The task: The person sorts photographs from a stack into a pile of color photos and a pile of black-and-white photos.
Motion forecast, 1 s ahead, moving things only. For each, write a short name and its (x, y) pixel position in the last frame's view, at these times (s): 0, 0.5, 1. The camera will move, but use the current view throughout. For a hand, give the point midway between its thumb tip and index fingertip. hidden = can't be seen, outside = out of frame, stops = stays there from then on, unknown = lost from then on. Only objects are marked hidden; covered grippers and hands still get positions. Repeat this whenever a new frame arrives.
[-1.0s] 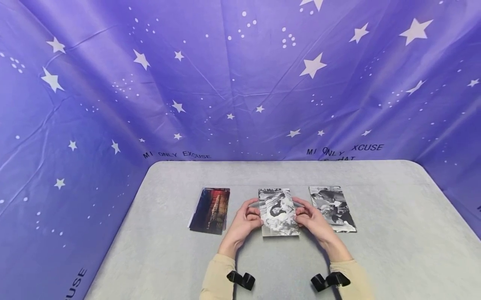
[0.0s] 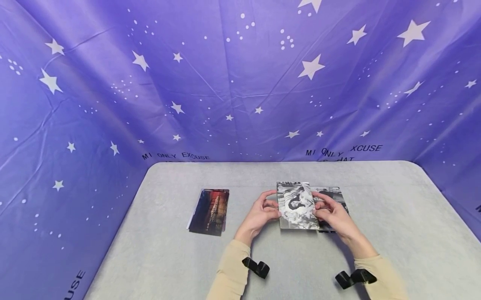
black-and-white photograph: (297, 205) (311, 206) (327, 208)
left hand: (283, 204) (297, 205) (313, 206)
right hand: (317, 204) (330, 203) (345, 203)

